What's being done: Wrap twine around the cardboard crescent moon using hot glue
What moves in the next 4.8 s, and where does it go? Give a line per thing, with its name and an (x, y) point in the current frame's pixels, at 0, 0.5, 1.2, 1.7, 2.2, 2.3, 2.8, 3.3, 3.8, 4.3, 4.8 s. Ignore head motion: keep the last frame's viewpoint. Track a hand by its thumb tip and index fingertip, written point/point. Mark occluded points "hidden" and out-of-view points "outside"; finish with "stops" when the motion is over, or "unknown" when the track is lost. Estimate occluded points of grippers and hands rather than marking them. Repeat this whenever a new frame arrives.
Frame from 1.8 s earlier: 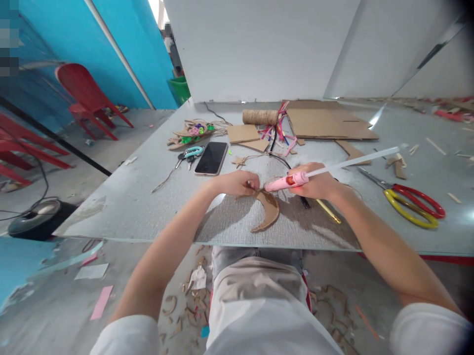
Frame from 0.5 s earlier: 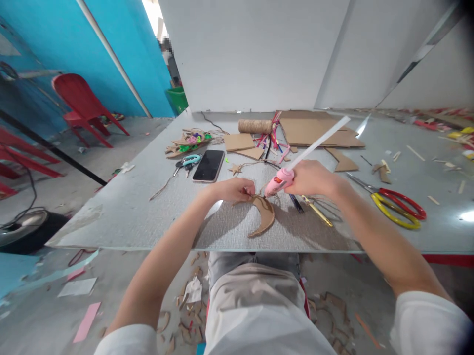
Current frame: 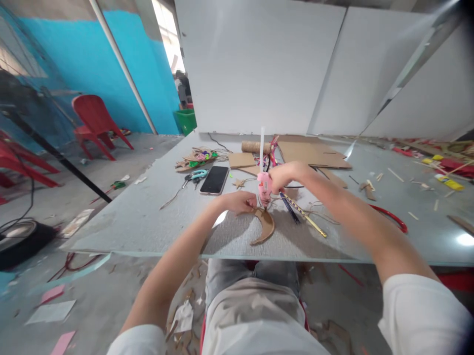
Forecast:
pink hot glue gun: (264, 185) (319, 170) (305, 175) stops
strand of jute twine: (276, 210) (276, 210) (276, 210) (276, 210) (270, 214) (270, 214) (267, 215) (266, 214) (262, 214) stops
right hand: (277, 196)/(280, 192) (308, 181)/(314, 182) (300, 187)/(307, 185) (293, 187)/(300, 192) (270, 215)/(265, 211) (270, 212)/(264, 211) (267, 212)/(262, 215) (266, 214)/(262, 217) (268, 214)/(261, 215) (267, 215)/(262, 218) (267, 215)/(261, 219)

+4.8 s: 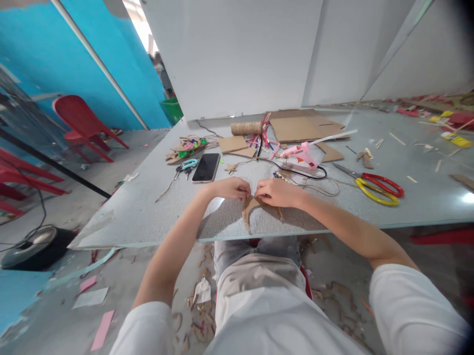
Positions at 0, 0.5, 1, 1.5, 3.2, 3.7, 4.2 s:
cardboard crescent moon: (254, 203) (255, 201) (255, 202) (254, 203) (245, 205) (245, 208) (251, 198)
left hand: (247, 197)/(248, 200) (250, 198)/(250, 198) (249, 197)/(250, 198) (248, 202)/(247, 200) (242, 176)/(242, 182) (249, 198)/(253, 196) (246, 190)/(247, 191)
right hand: (261, 196)/(255, 200) (261, 195)/(257, 197) (260, 195)/(257, 198) (259, 197)/(257, 198) (312, 162)/(319, 155) (292, 161)/(298, 158) (287, 166)/(290, 165)

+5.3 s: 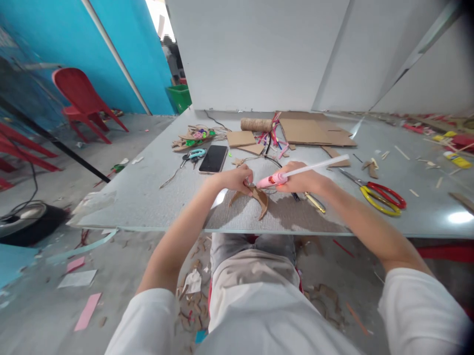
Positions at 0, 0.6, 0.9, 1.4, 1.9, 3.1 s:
right hand: (278, 185)/(282, 187) (277, 181)/(271, 183) (277, 181)/(272, 183) (281, 183)/(263, 185) (283, 183)/(264, 186) (282, 182)/(269, 186)

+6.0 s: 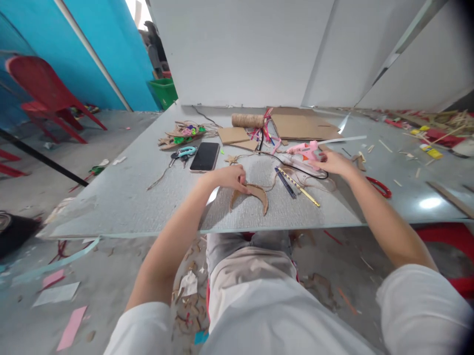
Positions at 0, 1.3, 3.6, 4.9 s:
cardboard crescent moon: (253, 190) (253, 192) (248, 199) (258, 202)
strand of jute twine: (271, 186) (256, 185) stops

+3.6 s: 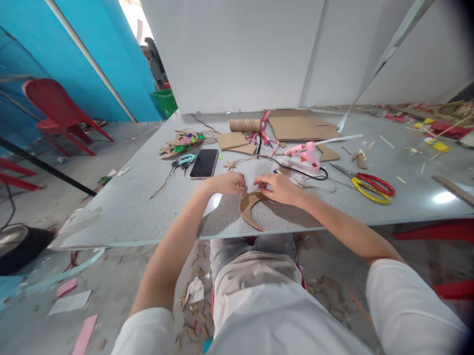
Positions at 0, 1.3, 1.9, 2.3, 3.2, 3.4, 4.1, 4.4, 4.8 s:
pink hot glue gun: (305, 153) (305, 153) (305, 153) (305, 153) (305, 153) (304, 151) (286, 188) (279, 185) (272, 180)
cardboard crescent moon: (247, 203) (257, 206) (258, 207) (258, 207) (241, 201) stops
strand of jute twine: (253, 190) (255, 188) (256, 186) (258, 183) (270, 191) stops
left hand: (245, 191)/(242, 195) (250, 191)/(245, 196) (253, 191)/(251, 192) (252, 191)/(250, 192) (250, 187)/(251, 188) stops
right hand: (262, 189)/(253, 187) (261, 190)/(255, 188) (264, 187)/(258, 186) (264, 188)/(258, 180) (312, 164)/(318, 159) (297, 160)/(301, 157) (291, 190)/(296, 190) (286, 188)/(292, 189) (281, 185)/(286, 186)

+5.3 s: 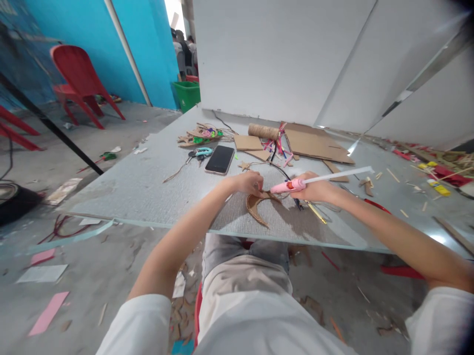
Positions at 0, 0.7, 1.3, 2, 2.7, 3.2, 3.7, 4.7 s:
pink hot glue gun: (291, 185) (294, 184) (298, 184) (298, 186) (316, 171) (324, 165) (320, 171) (320, 171)
cardboard crescent moon: (252, 202) (252, 202) (252, 203) (252, 202) (252, 202) (253, 210) stops
right hand: (293, 193)/(300, 195) (298, 193)/(286, 195) (303, 193)/(284, 196) (306, 195)/(285, 197) unknown

